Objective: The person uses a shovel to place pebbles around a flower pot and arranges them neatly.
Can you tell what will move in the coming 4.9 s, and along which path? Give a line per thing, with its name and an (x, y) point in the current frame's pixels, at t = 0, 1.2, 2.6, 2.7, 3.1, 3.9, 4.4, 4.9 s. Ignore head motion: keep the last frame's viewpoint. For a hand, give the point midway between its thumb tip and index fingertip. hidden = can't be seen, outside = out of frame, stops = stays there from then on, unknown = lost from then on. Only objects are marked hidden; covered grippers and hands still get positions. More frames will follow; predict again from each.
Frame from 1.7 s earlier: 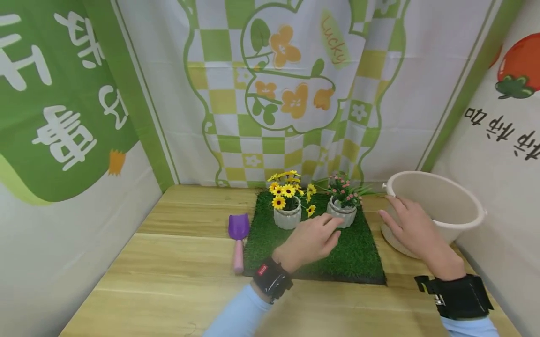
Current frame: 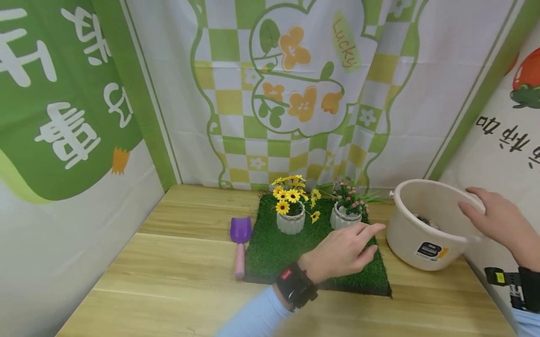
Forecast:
left hand: (370, 235) (373, 226) (389, 230) (392, 231) (397, 231) (405, 229) (402, 229) (394, 228)
right hand: (448, 196) (465, 197) (455, 202) (455, 203) (457, 204) (461, 205) stops

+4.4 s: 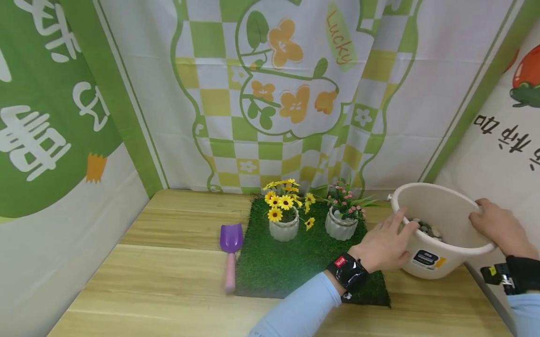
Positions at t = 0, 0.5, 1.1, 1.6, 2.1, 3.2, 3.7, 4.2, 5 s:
white plastic bucket of pebbles: (438, 230) (435, 231) (432, 236) (448, 247) (458, 254) (450, 274) (443, 277) (439, 280) (431, 281)
left hand: (401, 235) (393, 235) (394, 238) (395, 246) (396, 260) (382, 286) (372, 291) (366, 295) (358, 293)
right hand: (465, 208) (462, 208) (462, 214) (480, 216) (487, 219) (488, 238) (488, 244) (479, 248) (470, 249)

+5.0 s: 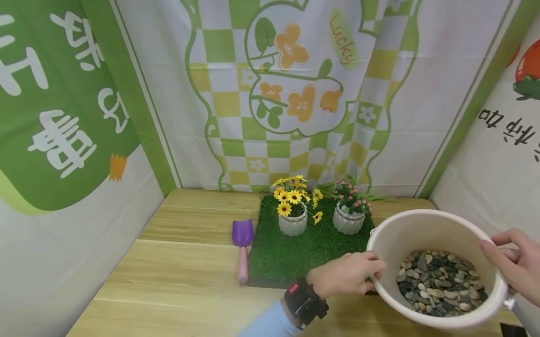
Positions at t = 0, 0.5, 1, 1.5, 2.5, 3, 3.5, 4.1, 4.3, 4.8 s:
left hand: (366, 282) (366, 283) (369, 282) (366, 283) (304, 248) (273, 233) (260, 242) (254, 252) (253, 255) (247, 259)
right hand: (474, 238) (470, 228) (460, 225) (451, 218) (453, 223) stops

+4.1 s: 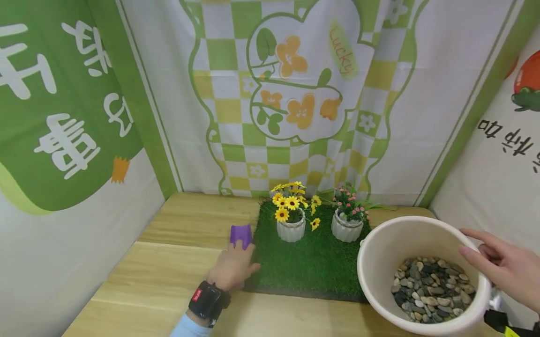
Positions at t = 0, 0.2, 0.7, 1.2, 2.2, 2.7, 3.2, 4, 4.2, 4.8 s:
purple shovel with pink handle: (240, 239) (240, 239) (240, 239) (243, 240) (246, 231) (286, 231) (328, 235) (347, 251) (352, 257) (377, 264)
left hand: (251, 256) (250, 259) (244, 263) (240, 267) (224, 247) (247, 248) (277, 260) (303, 260) (309, 263) (329, 266)

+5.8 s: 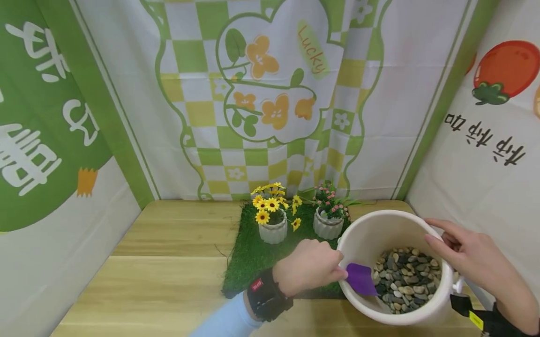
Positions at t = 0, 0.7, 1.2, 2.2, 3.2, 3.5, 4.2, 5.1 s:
purple shovel with pink handle: (359, 279) (365, 287) (371, 294) (375, 297) (385, 288) (385, 287) (386, 282) (399, 275)
scoopful of pebbles: hidden hidden hidden hidden (398, 284) (398, 285) (400, 280) (415, 271)
left hand: (330, 270) (344, 277) (350, 285) (355, 294) (356, 292) (356, 291) (357, 289) (373, 280)

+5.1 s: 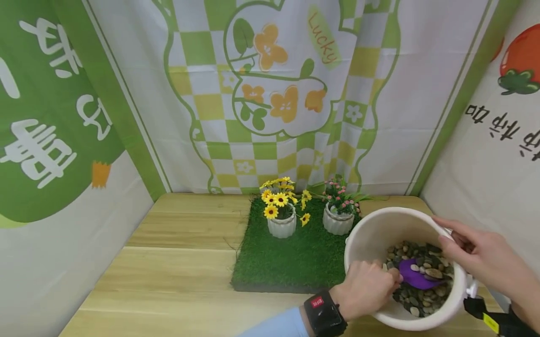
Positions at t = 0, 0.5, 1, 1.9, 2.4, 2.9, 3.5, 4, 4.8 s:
purple shovel with pink handle: (412, 274) (416, 270) (406, 272) (377, 269) (352, 256) (333, 253) (304, 251) (285, 253) (251, 246)
scoopful of pebbles: (429, 271) (434, 264) (427, 267) (397, 263) (369, 249) (349, 245) (318, 242) (299, 243) (264, 237)
left hand: (384, 279) (387, 275) (379, 275) (353, 272) (327, 262) (308, 261) (284, 261) (268, 261) (237, 253)

